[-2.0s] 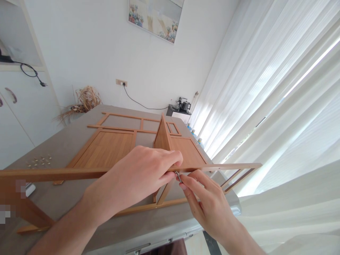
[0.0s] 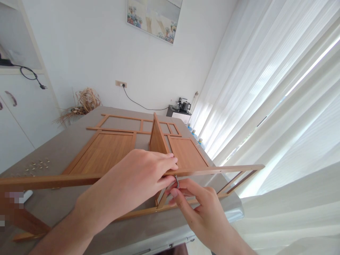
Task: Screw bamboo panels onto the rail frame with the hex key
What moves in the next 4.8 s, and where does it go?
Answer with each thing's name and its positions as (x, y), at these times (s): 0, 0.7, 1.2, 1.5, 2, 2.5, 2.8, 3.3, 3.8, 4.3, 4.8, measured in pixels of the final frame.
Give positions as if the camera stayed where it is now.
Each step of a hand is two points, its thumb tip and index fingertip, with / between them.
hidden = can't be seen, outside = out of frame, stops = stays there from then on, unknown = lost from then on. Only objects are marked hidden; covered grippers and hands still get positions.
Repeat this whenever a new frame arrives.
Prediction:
left hand: (172, 175)/(173, 174) (171, 174)/(174, 175) (172, 175)/(176, 164) (173, 176)/(176, 164) (170, 172)/(174, 166) unknown
right hand: (174, 195)/(172, 200) (181, 192)/(178, 198) (185, 192)/(180, 192) (190, 188)/(182, 190) (172, 191)/(167, 199) (181, 195)/(176, 200) (183, 191)/(181, 198) (183, 191)/(180, 195) (183, 191)/(178, 189) (186, 189)/(181, 188) (200, 192)/(184, 184)

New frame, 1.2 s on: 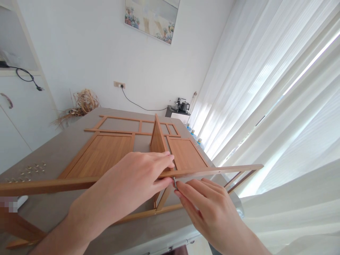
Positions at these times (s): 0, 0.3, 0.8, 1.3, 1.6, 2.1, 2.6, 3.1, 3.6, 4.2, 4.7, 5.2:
right hand: (183, 193)/(178, 194) (188, 190)/(180, 191) (170, 193)/(164, 201) (179, 197)/(173, 202) (181, 192)/(179, 200) (181, 193)/(178, 196) (181, 193)/(176, 190) (184, 190)/(179, 189) (197, 193)/(182, 185) (197, 191)/(183, 184) (171, 195)/(169, 206) (168, 202)/(162, 207)

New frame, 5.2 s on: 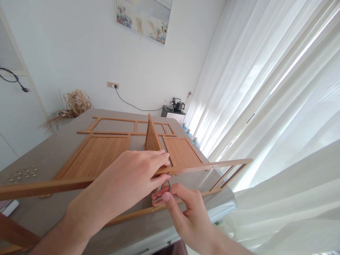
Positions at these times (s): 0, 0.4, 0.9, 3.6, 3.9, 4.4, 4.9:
small metal hex key: (170, 186) (172, 183) (172, 179) (171, 180) (171, 181) (168, 187) (175, 180)
right hand: (164, 198)/(158, 203) (182, 186)/(177, 190) (185, 183)/(179, 188) (177, 188)/(176, 195) (168, 191)/(162, 196) (166, 198)/(161, 202) (193, 182)/(181, 183)

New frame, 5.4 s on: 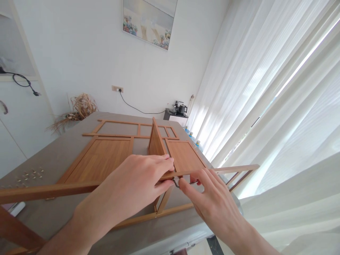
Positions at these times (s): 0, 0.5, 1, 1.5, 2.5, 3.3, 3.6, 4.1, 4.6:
right hand: (196, 186)/(182, 184) (196, 186)/(182, 183) (194, 191)/(178, 189) (182, 193)/(176, 188) (191, 201)/(178, 196) (189, 198)/(177, 192) (188, 196)/(175, 190) (174, 194)/(175, 187) (175, 198)/(177, 195)

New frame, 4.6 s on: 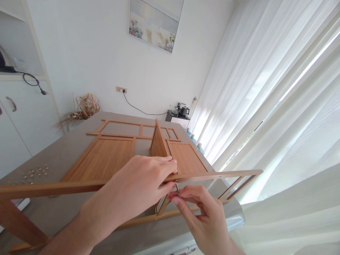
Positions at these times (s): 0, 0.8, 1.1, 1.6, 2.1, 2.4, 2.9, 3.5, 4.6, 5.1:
right hand: (177, 201)/(179, 198) (192, 204)/(179, 192) (194, 208)/(179, 193) (194, 207)/(177, 193) (192, 201)/(178, 191) (182, 195)/(177, 188) (175, 198)/(184, 192) (192, 200)/(181, 192) (182, 196)/(178, 190) (180, 197)/(177, 190)

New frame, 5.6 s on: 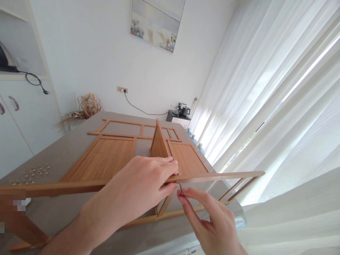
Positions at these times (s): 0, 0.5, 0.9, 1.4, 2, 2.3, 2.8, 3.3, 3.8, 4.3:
right hand: (186, 201)/(184, 196) (193, 200)/(181, 193) (194, 203)/(181, 192) (197, 199)/(181, 192) (190, 195)/(180, 190) (191, 196)/(182, 190) (192, 197)/(182, 190) (194, 196)/(182, 190) (189, 198)/(180, 191) (185, 198)/(178, 190)

